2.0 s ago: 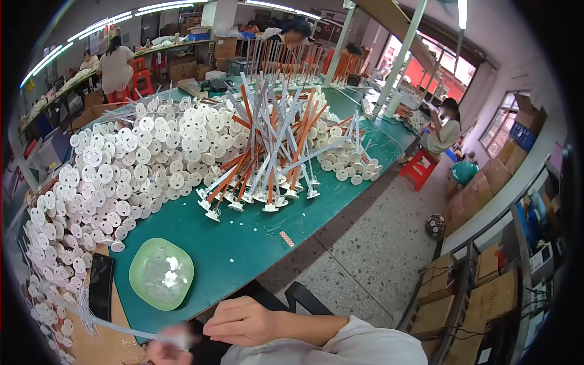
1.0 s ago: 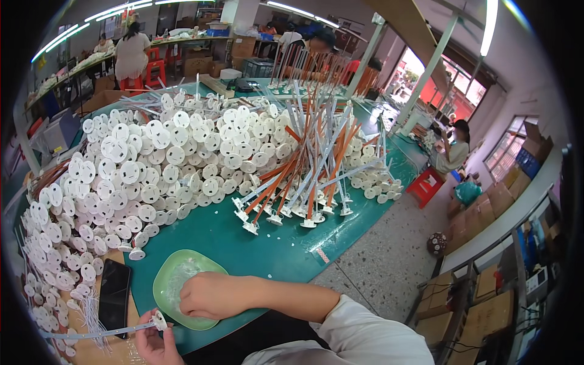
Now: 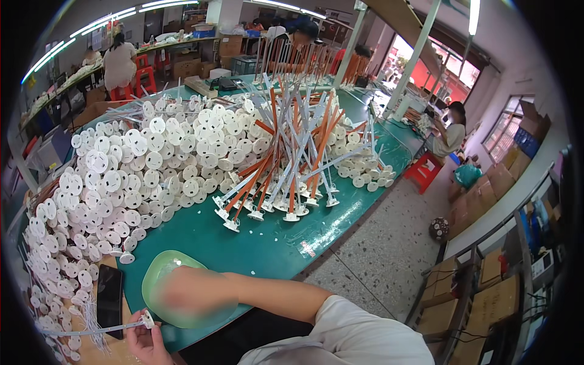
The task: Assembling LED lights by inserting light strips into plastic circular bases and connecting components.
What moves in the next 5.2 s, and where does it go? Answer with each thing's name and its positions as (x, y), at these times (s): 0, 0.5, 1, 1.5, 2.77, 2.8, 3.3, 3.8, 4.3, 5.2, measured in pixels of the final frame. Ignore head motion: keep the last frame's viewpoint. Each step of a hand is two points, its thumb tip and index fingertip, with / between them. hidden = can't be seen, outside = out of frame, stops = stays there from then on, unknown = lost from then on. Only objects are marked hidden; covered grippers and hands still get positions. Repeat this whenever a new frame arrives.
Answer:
LED strip with round white base: (96, 331) (96, 330) (95, 328) outside outside outside outside outside outside outside
small clear plastic tab: hidden hidden (165, 297) hidden (245, 352) (246, 354) (252, 353) hidden hidden hidden
left hand: (152, 326)/(135, 312) (153, 325)/(136, 311) (160, 321)/(142, 308) outside/(229, 357) (239, 360)/(208, 344) (242, 360)/(212, 344) (259, 364)/(231, 346) (266, 362)/(241, 348) outside/(230, 355) outside/(243, 350)
right hand: (175, 306)/(171, 304) (176, 307)/(172, 305) (173, 294)/(169, 292) (241, 357)/(239, 354) (253, 349)/(253, 347) (254, 348)/(255, 347) (259, 351)/(258, 350) (262, 356)/(261, 355) (257, 364)/(253, 363) (267, 356)/(265, 356)

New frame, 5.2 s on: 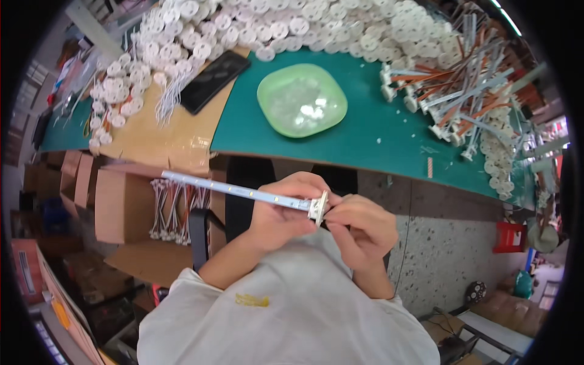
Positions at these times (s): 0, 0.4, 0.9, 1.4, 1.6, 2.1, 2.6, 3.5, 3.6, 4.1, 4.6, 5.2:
LED strip with round white base: (245, 193) (242, 188) (246, 197) (238, 187) (236, 175) (153, 132) (154, 123) (86, 107) hidden hidden hidden hidden
left hand: (313, 232)/(320, 195) (303, 239)/(307, 192) (310, 250)/(303, 207) (290, 223)/(282, 191) (286, 214)/(279, 181) (209, 123)/(199, 106) (197, 114)/(191, 101) (88, 97)/(84, 100) (99, 85)/(94, 90) (187, 115)/(190, 118) (250, 122)/(247, 126) (255, 117)/(250, 122)
right hand: (332, 222)/(333, 219) (324, 225)/(328, 226) (330, 231)/(325, 231) (308, 219)/(313, 216) (305, 208)/(313, 207) (278, 256)/(275, 254) (261, 271)/(244, 262) (388, 169)/(389, 170) (415, 159)/(416, 163) (404, 161)/(404, 162) (447, 160)/(449, 159) (430, 131)/(436, 127)

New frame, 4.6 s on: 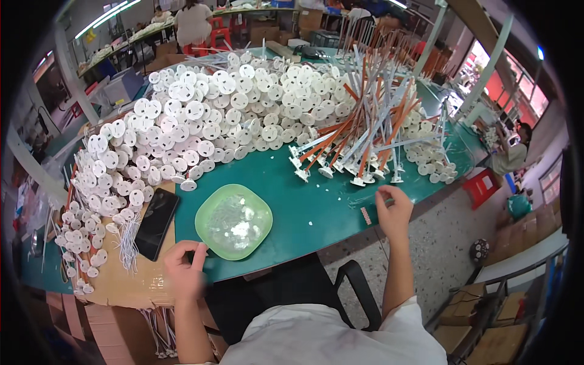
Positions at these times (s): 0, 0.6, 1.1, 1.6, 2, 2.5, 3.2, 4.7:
LED strip with round white base: hidden hidden (374, 113) (429, 149) (293, 248) (206, 274) (154, 239) (132, 224)
left hand: (201, 246)/(201, 251) (204, 241)/(202, 245) (199, 233)/(197, 238) (244, 291)/(240, 275) (331, 346)/(326, 337) (284, 343)/(288, 336) (234, 283)/(233, 276) (203, 233)/(207, 237)
right hand: (380, 193)/(382, 191) (354, 178)/(358, 172) (372, 132)/(371, 139) (418, 144)/(402, 147) (295, 294)/(290, 305) (279, 337)/(279, 334) (253, 275)/(244, 273) (256, 228)/(252, 223)

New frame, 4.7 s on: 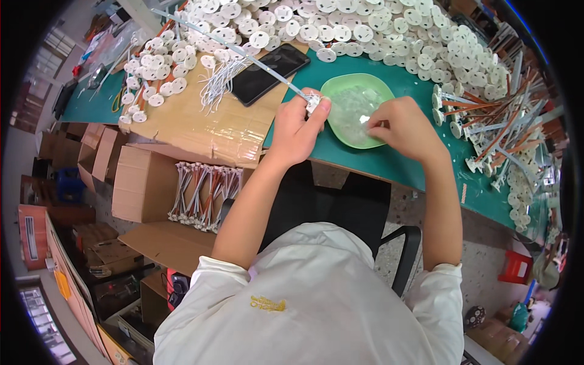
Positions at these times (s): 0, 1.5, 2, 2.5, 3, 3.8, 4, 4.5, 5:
LED strip with round white base: (245, 57) (273, 202) (296, 187) (270, 166) (282, 161) (273, 169) (268, 159) (124, 133) (128, 71)
small clear plastic tab: (365, 120) hidden (360, 244) (378, 225) (360, 214) hidden hidden hidden hidden
left hand: (327, 102)/(324, 110) (243, 218)/(356, 214) (246, 213)/(359, 211) (319, 206)/(374, 190) (336, 201)/(382, 190) (347, 196)/(369, 182) (352, 190)/(372, 177) (212, 103)/(223, 104) (139, 58)/(138, 67)
right hand: (376, 132)/(374, 126) (340, 231)/(353, 227) (349, 233)/(358, 232) (393, 223)/(394, 224) (369, 215)/(376, 215) (368, 203)/(374, 201) (365, 196)/(370, 194) (386, 166)/(395, 154) (450, 168)/(455, 168)

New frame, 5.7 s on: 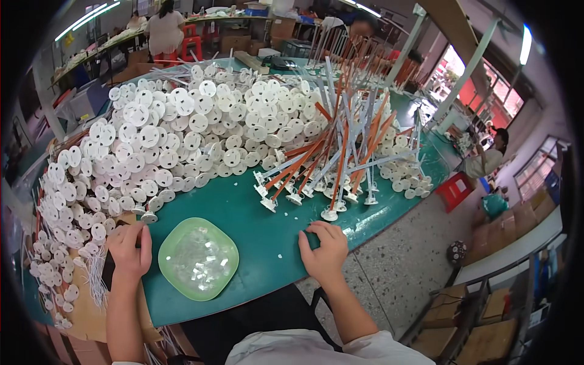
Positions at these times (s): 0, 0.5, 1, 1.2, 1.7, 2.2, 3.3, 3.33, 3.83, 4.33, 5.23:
LED strip with round white base: (339, 173) (339, 173) (339, 173) (339, 173) (339, 173) (323, 181) (208, 289) (208, 289) (173, 306) (100, 296) (117, 286)
left hand: (142, 227)/(143, 226) (137, 236)/(139, 236) (139, 235)/(137, 238) (144, 238)/(142, 240) (150, 234)/(151, 234) (152, 240)/(151, 233) (255, 355)/(231, 315) (253, 356)/(230, 316) outside/(247, 343) (163, 281)/(157, 277) (173, 280)/(171, 279)
right hand: (305, 235)/(311, 231) (308, 234)/(313, 232) (308, 233)/(312, 231) (308, 233)/(312, 231) (316, 224)/(322, 221) (320, 187)/(322, 190) (264, 356)/(263, 359) (264, 357)/(263, 359) (255, 362)/outside (223, 271)/(215, 270) (223, 254)/(217, 248)

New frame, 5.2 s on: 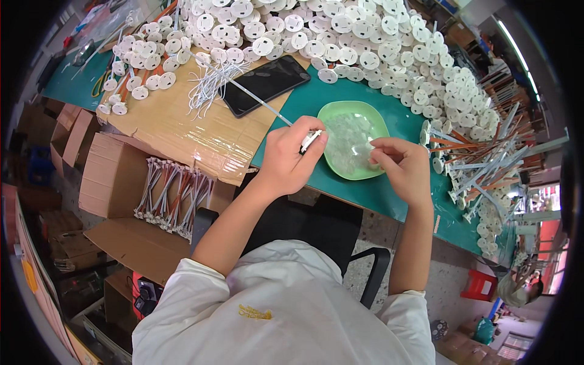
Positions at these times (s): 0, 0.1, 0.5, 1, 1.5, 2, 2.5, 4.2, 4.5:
LED strip with round white base: (255, 98) (255, 98) (290, 130) (258, 193) (238, 205) (239, 249) (236, 259) hidden hidden
small clear plastic tab: (370, 146) (373, 148) (358, 207) (325, 264) (316, 261) (310, 271) (301, 284) hidden hidden
left hand: (322, 138)/(320, 136) (325, 140)/(320, 136) (354, 209)/(351, 199) (317, 261)/(318, 254) (312, 262)/(301, 259) (263, 301)/(285, 240) (273, 328)/(315, 267) (141, 29)/(144, 30) (147, 12)/outside
right hand: (376, 155)/(374, 147) (378, 154)/(377, 146) (362, 205)/(372, 196) (327, 262)/(338, 256) (320, 264)/(319, 261) (321, 270)/(325, 269) (309, 281)/(313, 281) (469, 233)/(474, 225) (453, 240)/(453, 239)

